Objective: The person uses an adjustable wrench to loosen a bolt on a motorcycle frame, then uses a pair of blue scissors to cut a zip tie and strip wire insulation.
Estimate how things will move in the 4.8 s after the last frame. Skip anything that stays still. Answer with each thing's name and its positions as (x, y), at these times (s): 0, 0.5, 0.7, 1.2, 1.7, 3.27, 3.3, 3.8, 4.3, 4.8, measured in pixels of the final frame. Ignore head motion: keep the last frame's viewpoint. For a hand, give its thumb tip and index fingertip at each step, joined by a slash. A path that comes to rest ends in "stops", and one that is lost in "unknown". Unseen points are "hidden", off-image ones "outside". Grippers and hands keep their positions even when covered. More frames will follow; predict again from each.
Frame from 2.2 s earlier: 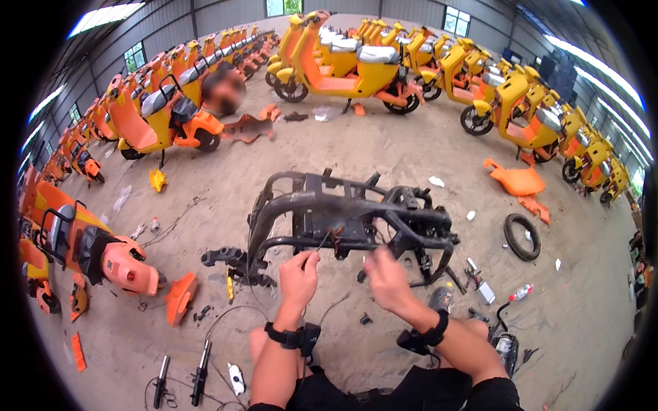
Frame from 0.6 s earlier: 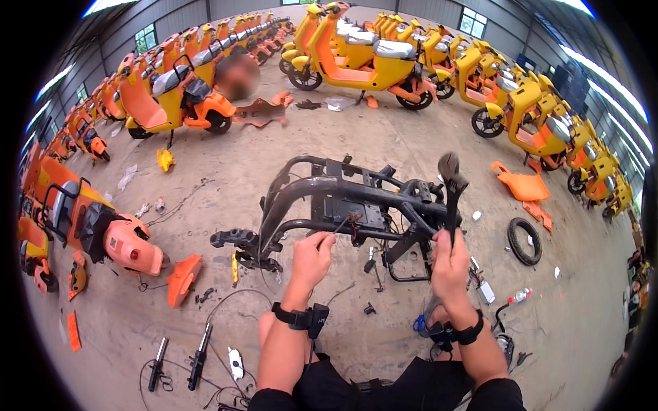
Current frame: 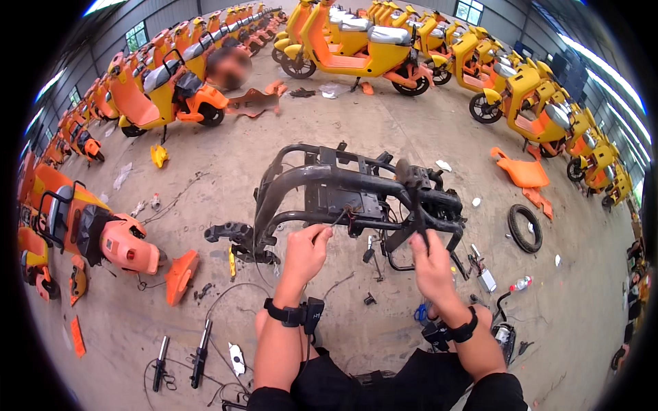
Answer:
black adjustable wrench: (416, 206) (408, 224) (460, 202) (388, 228) (555, 190) (377, 233) (380, 236) (518, 203) (427, 230) (381, 272)
black cable with round rusty sensor: (339, 218) (329, 205) (336, 217) (341, 212) (337, 218) (345, 219) (346, 219) (342, 219) stops
right hand: (416, 238)/(414, 242) (403, 251)/(403, 255) (452, 238)/(439, 241) (386, 260)/(387, 261) (501, 222)/(479, 211) (399, 250)/(398, 251) (384, 259)/(385, 262) (477, 233)/(454, 221) (421, 263)/(415, 268) (385, 296)/(380, 294)

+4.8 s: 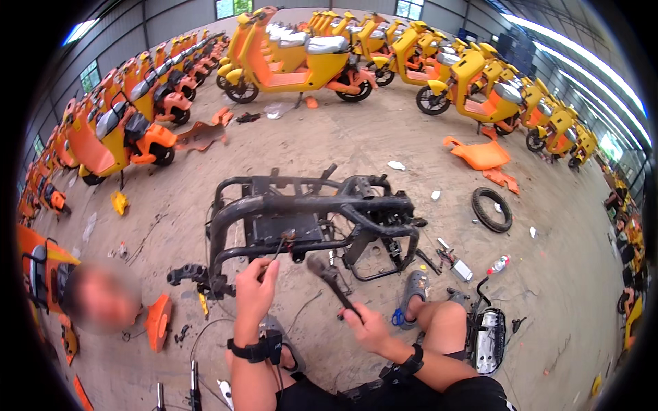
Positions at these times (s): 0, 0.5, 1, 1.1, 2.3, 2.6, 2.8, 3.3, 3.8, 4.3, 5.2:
black adjustable wrench: (337, 290) (328, 297) (334, 288) (333, 289) (361, 288) (395, 269) (405, 257) (392, 262) stops
black cable with round rusty sensor: (281, 246) (273, 246) (265, 240) (261, 240) (284, 248) (323, 273) (345, 281) (358, 292) (359, 297) stops
left hand: (273, 264)/(272, 265) (265, 258)/(266, 258) (256, 248)/(258, 245) (252, 248)/(254, 245) (268, 255)/(280, 253) (306, 278)/(317, 284) (326, 287)/(337, 295) (352, 300)/(350, 278) (355, 306)/(352, 296) (357, 306)/(353, 293) (359, 307)/(358, 292)
right hand: (346, 314)/(342, 312) (341, 318)/(337, 319) (347, 311)/(341, 311) (345, 310)/(340, 310) (365, 313)/(357, 314) (377, 302)/(374, 293) (384, 294)/(381, 281) (375, 293)/(372, 290) (376, 294)/(371, 290) stops

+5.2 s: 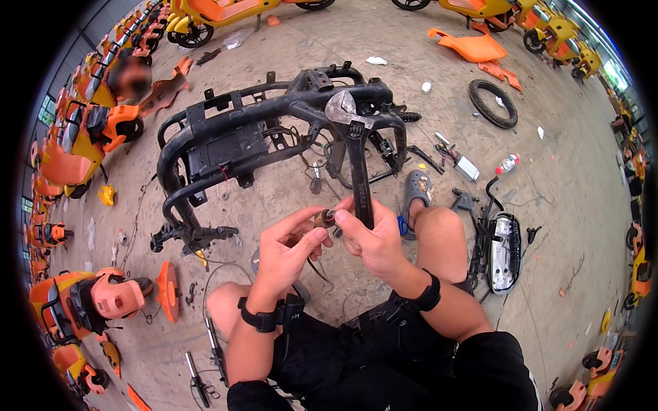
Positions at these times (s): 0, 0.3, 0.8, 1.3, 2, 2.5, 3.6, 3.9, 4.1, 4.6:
black adjustable wrench: (358, 164) (362, 164) (349, 174) (350, 176) (371, 166) (371, 150) (252, 161) (271, 100) (252, 163) (277, 128)
black cable with round rusty sensor: (325, 218) (324, 213) (322, 211) (320, 214) (327, 211) (251, 175) (219, 173) (227, 167) (224, 168) (234, 164)
left hand: (324, 231)/(323, 210) (318, 228)/(320, 212) (313, 230)/(311, 224) (311, 230)/(309, 225) (308, 232)/(304, 223) (252, 206)/(254, 204) (217, 190)/(227, 193) (221, 183)/(231, 186) (218, 187)/(232, 191) (228, 182)/(239, 188)
right hand: (342, 214)/(339, 212) (347, 208)/(344, 206) (344, 197)/(337, 202) (335, 210)/(333, 204) (347, 207)/(349, 188) (363, 191)/(354, 189) (271, 193)/(274, 188) (268, 176)/(262, 163) (278, 187)/(279, 181) (285, 174)/(291, 172)

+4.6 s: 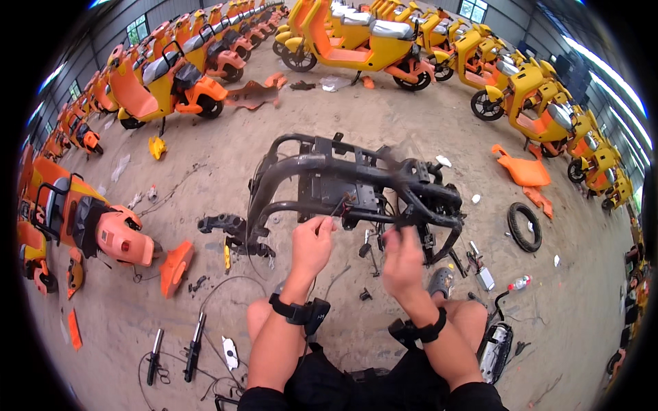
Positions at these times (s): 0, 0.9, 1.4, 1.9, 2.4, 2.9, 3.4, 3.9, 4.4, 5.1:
black adjustable wrench: (396, 200) (442, 188) (409, 199) (405, 213) (387, 221) (375, 222) (406, 198) (454, 196) (380, 242) (363, 208)
black cable with round rusty sensor: (339, 207) (334, 209) (336, 207) (337, 210) (336, 208) (338, 206) (337, 207) (334, 209) (318, 203) (321, 204)
left hand: (330, 218)/(332, 227) (326, 221)/(328, 232) (329, 221)/(329, 231) (328, 227)/(330, 236) (326, 223)/(327, 232) (329, 222)/(329, 233) (328, 224)/(329, 233) (325, 223)/(325, 233) (306, 217)/(308, 223) (312, 221)/(314, 226)
right hand: (390, 235)/(390, 235) (427, 227)/(422, 218) (407, 236)/(404, 228) (399, 250)/(397, 247) (388, 246)/(386, 248) (375, 249)/(377, 250) (398, 239)/(394, 242) (411, 226)/(408, 227) (381, 272)/(375, 274) (367, 247)/(366, 237)

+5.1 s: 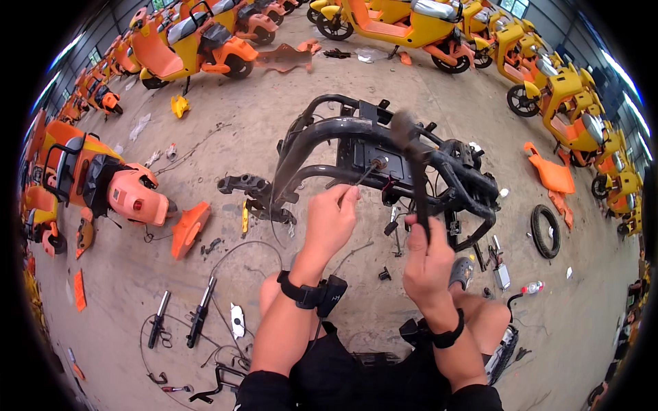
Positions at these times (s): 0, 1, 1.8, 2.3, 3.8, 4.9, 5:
black adjustable wrench: (417, 183) (421, 174) (394, 208) (396, 209) (394, 205) (486, 169) (497, 176)
right hand: (415, 227)/(416, 216) (416, 224)/(418, 214) (397, 245)/(400, 235) (404, 248)/(406, 241) (405, 237)/(407, 233) (428, 228)/(431, 215) (428, 228)/(432, 215)

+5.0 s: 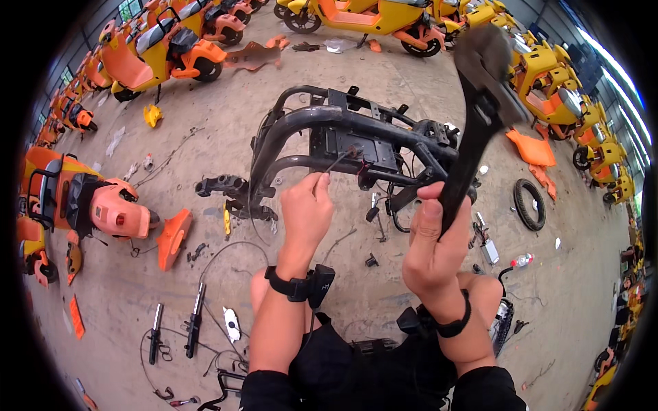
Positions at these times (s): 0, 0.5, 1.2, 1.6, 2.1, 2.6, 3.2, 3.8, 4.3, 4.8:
black adjustable wrench: (471, 149) (485, 141) (375, 189) (370, 191) (369, 191) (369, 196) (369, 169) (475, 152) (486, 155) (493, 172)
right hand: (406, 207)/(408, 195) (418, 205)/(417, 194) (387, 227)/(388, 216) (383, 225)/(386, 214) (381, 230)/(381, 218) (381, 230)/(382, 221) (385, 223)/(387, 212) (407, 212)/(408, 200) (411, 207)/(410, 195) (417, 210)/(419, 194)

